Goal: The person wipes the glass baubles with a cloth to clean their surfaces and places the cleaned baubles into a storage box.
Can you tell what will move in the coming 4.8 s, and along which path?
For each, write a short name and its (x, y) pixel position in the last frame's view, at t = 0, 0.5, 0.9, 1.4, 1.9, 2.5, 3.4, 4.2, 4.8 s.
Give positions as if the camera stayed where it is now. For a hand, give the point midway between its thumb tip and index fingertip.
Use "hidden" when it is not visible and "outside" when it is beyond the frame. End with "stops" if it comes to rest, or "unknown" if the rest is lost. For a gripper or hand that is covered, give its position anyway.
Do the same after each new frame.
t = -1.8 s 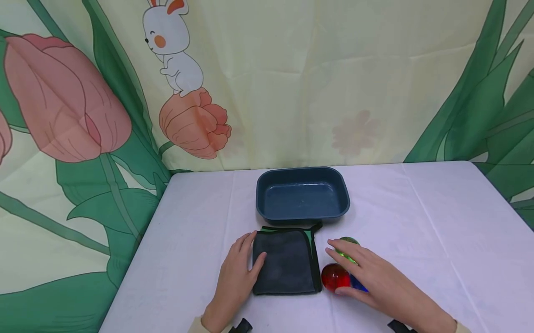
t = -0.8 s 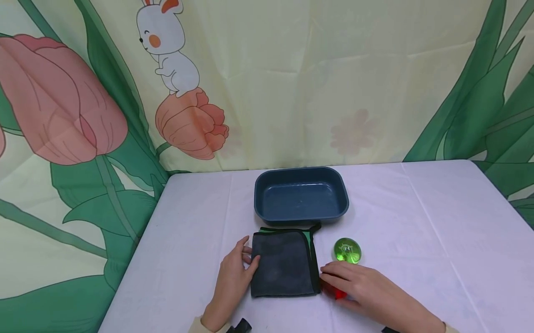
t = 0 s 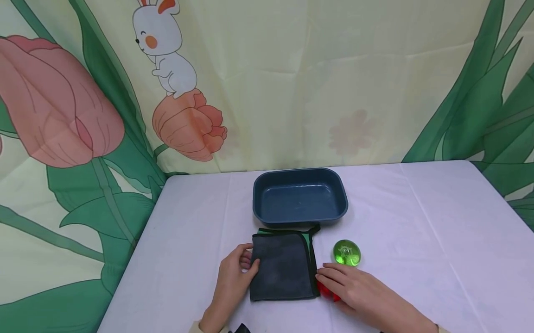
red glass bauble: (330, 288) (329, 288) (328, 283) (327, 275) (320, 266) (310, 259) (305, 250) stops
left hand: (259, 255) (258, 253) (257, 252) (257, 247) (262, 243) (270, 239) (283, 239) (293, 255) (300, 254)
right hand: (328, 296) (328, 295) (328, 291) (328, 286) (320, 275) (309, 266) (306, 255) stops

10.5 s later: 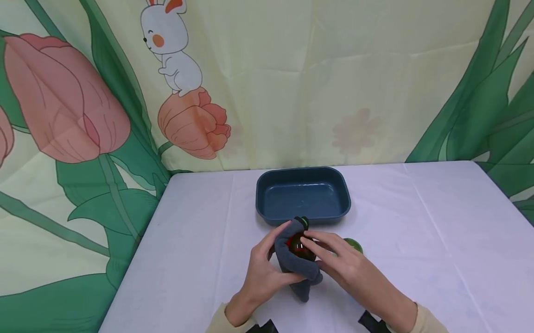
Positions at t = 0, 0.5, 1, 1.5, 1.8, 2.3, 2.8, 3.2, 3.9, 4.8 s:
red glass bauble: (301, 246) (303, 246) (301, 244) (304, 242) (302, 242) (302, 240) (302, 239) (303, 239) (303, 238) (303, 234)
right hand: (313, 256) (313, 247) (315, 249) (315, 251) (313, 251) (314, 246) (315, 239) (314, 237) (316, 248) (317, 245)

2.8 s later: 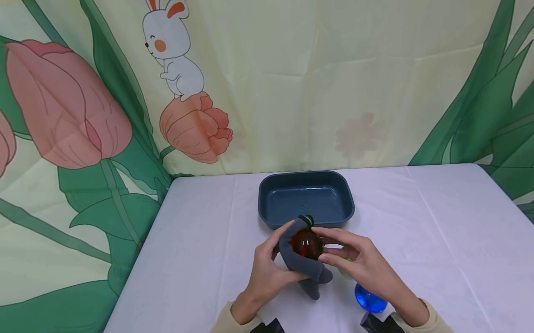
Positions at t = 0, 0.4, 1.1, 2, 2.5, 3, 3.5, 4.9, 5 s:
right hand: (320, 244) (319, 243) (321, 254) (322, 251) (322, 248) (322, 253) stops

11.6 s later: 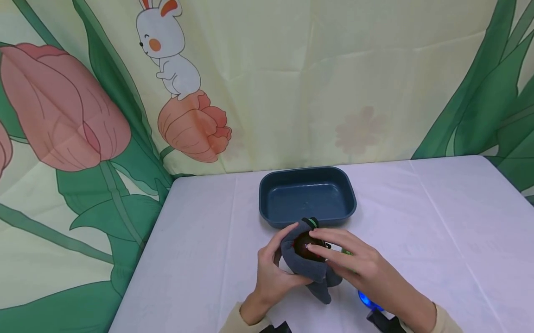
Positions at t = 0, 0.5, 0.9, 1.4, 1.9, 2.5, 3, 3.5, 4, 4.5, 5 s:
right hand: (322, 260) (322, 260) (324, 252) (325, 255) (322, 261) (323, 257) (323, 251) (324, 254) (322, 254) (322, 247) (324, 253)

